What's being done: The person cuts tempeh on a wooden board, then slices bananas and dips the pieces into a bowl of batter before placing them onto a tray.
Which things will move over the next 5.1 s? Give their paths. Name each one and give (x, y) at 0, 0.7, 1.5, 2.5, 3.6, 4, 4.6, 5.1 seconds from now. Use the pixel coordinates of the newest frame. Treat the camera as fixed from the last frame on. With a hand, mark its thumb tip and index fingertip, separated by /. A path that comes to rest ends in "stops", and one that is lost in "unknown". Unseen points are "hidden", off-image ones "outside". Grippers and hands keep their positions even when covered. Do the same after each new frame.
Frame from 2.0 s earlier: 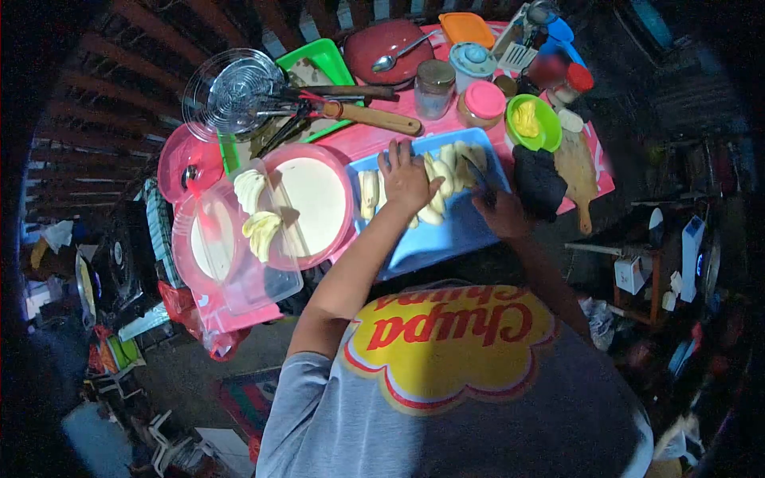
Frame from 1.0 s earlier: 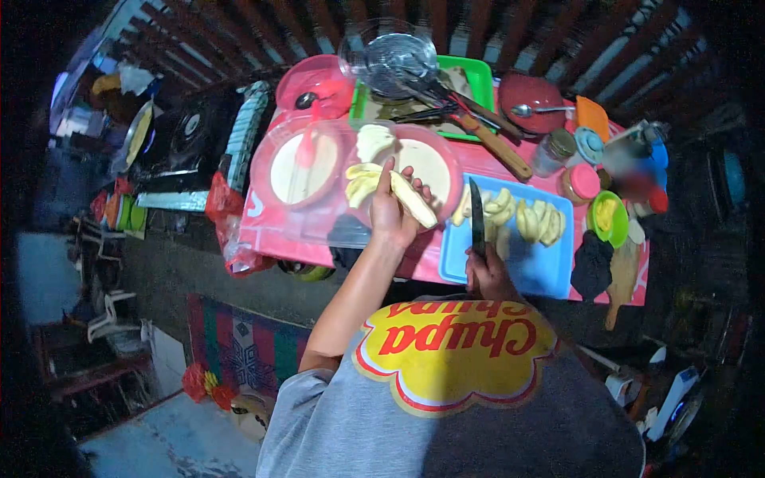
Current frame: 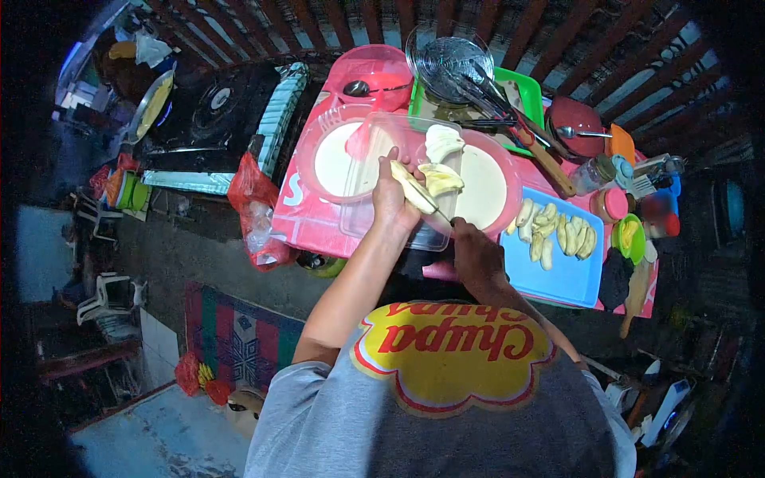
kitchen knife with wooden handle: (443, 216) (432, 203) (436, 208) (418, 201) (419, 188) (421, 198) (411, 195) (409, 194)
long peeled banana: (414, 189) (415, 193) (374, 172) (385, 175) (395, 181) (373, 167) stops
left hand: (380, 156)/(397, 147) (385, 166)/(401, 157) (338, 159)/(356, 143) (348, 152)/(364, 141) (366, 158)/(378, 152) (336, 152)/(356, 137) stops
right hand: (461, 241)/(460, 229) (434, 255)/(441, 204) (457, 227)/(457, 220) (435, 202)/(431, 206) (419, 202)/(411, 186) (443, 215)/(442, 206) (430, 208)/(430, 204) (426, 209)/(431, 203)

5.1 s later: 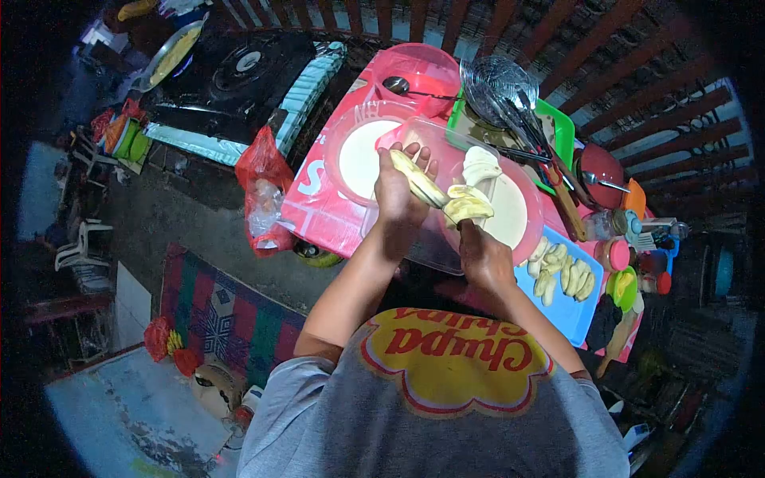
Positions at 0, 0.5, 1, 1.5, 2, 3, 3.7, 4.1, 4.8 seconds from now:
kitchen knife with wooden handle: (448, 216) (447, 211) (452, 208) (445, 199) (478, 196) (508, 195) (498, 229) (490, 220) (576, 253)
long peeled banana: (418, 179) (426, 185) (433, 193) (433, 196) (451, 205) (460, 191) (452, 242) (458, 246) (462, 246)
left hand: (380, 150)/(402, 143) (393, 155)/(411, 151) (399, 164)/(417, 159) (409, 167)/(422, 163) (446, 183)/(466, 198) (450, 188)/(443, 168) (438, 236)/(432, 222) (438, 239)/(432, 225) (559, 276)/(562, 259)
right hand: (463, 236)/(467, 230) (457, 228)/(453, 216) (454, 233)/(450, 211) (455, 222)/(449, 200) (506, 213)/(495, 182) (482, 202)/(473, 200) (470, 246)/(469, 240) (470, 245)/(477, 233) (567, 258)/(567, 264)

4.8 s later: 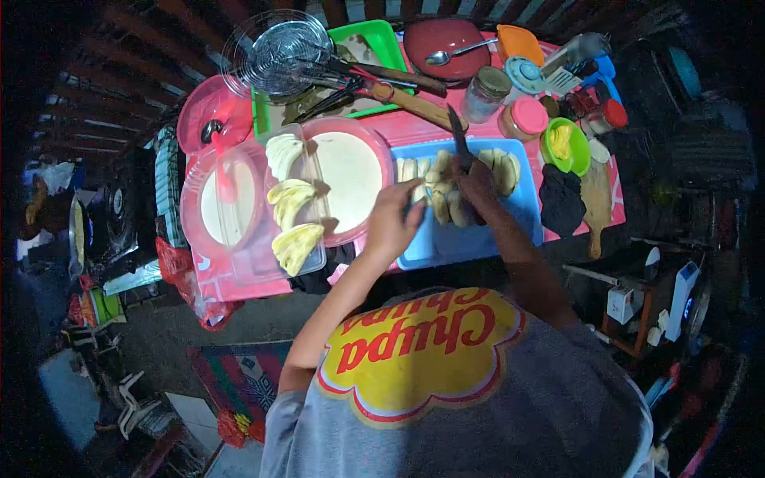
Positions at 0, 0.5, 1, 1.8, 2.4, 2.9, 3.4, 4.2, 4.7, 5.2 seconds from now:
kitchen knife with wooden handle: (463, 149) (513, 160) (438, 148) (305, 231) (282, 232) (274, 229) (280, 225) (265, 243) (253, 245) (241, 244)
peeled banana: hidden (448, 156) (393, 180) (274, 220) (253, 222) (251, 226) (257, 228) (227, 233) stops
left hand: (420, 204)/(414, 182) (456, 166)/(448, 148) (381, 154)/(396, 165) (234, 206)/(248, 187) (213, 207)/(228, 194) (214, 212)/(228, 197) (227, 214)/(234, 202) (196, 229)/(202, 214) (183, 233)/(195, 214) (191, 230)/(203, 214)
right hand: (453, 162)/(462, 166) (495, 178)/(495, 172) (414, 179)/(408, 165) (333, 250)/(331, 242) (301, 273)/(308, 240) (300, 251)/(295, 235) (302, 254)/(295, 227) (290, 262)/(284, 249) (281, 259)/(274, 249) (264, 257)/(261, 246)

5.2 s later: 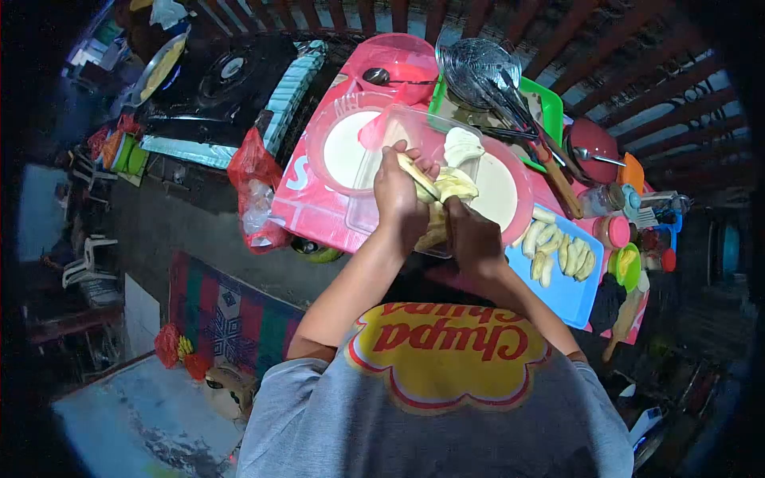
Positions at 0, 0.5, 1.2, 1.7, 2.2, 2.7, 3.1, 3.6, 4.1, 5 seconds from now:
left hand: (389, 147)/(406, 143) (389, 151)/(405, 145) (399, 156)/(412, 151) (392, 153)/(409, 148) (374, 141)/(392, 133) (379, 146)/(398, 141) (380, 147)/(399, 143) (391, 153)/(412, 148) (377, 153)/(396, 145) (372, 149)/(395, 144)
right hand: (452, 221)/(454, 211) (439, 256)/(445, 205) (444, 211)/(447, 200) (447, 211)/(447, 201) (454, 233)/(462, 213) (440, 233)/(453, 208) (440, 252)/(443, 208) (440, 208)/(443, 199) (454, 223)/(459, 219) (449, 220)/(452, 217)

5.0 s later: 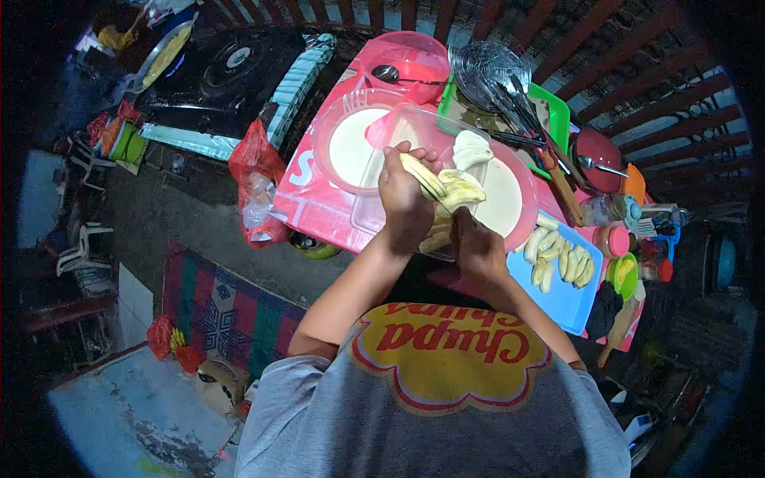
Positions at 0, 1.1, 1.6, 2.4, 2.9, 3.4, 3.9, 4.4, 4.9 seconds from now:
kitchen knife with wooden handle: (441, 204) (442, 203) (452, 197) (461, 175) (524, 200) (510, 169) (487, 151) (470, 136) (454, 111)
peeled banana: (423, 176) (429, 186) (436, 188) (450, 181) (478, 211) (454, 164) (433, 160) (431, 143) (430, 133)
left hand: (386, 148)/(408, 145) (400, 158)/(419, 154) (409, 159)/(421, 154) (455, 179)/(463, 176) (484, 209)/(491, 206) (452, 164)/(441, 143) (429, 153)/(425, 139) (428, 122)/(424, 126) (418, 136)/(419, 126)
right hand: (459, 225)/(462, 222) (443, 265)/(449, 210) (448, 220)/(449, 200) (483, 194)/(481, 165) (506, 208)/(502, 194) (475, 179)/(464, 177) (455, 165)/(457, 171) (441, 149)/(444, 152) (446, 128)/(452, 130)

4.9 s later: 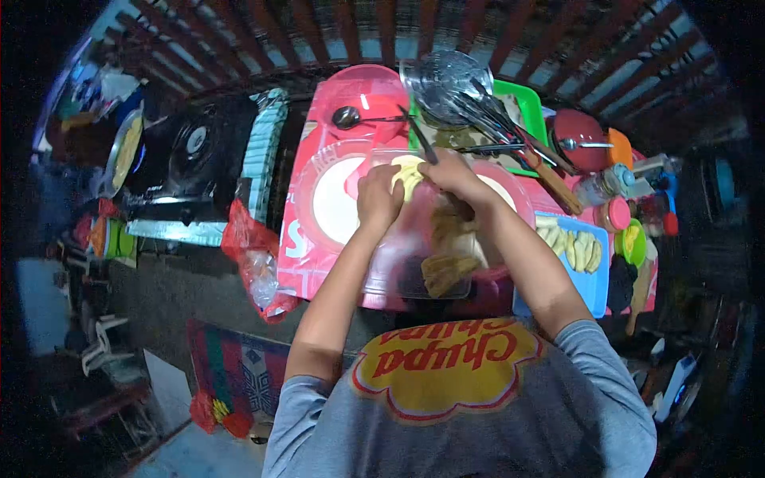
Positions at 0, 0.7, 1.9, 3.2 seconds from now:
kitchen knife with wooden handle: (426, 146) (590, 260) (533, 265) (457, 249)
peeled banana: hidden hidden (514, 249) (445, 241)
left hand: (397, 184)/(395, 173) (558, 249)/(562, 240) (495, 216)/(511, 213) (419, 212)/(436, 209)
right hand: (422, 167)/(429, 165) (583, 266)/(591, 267) (542, 283)/(542, 274) (468, 303)/(472, 261)

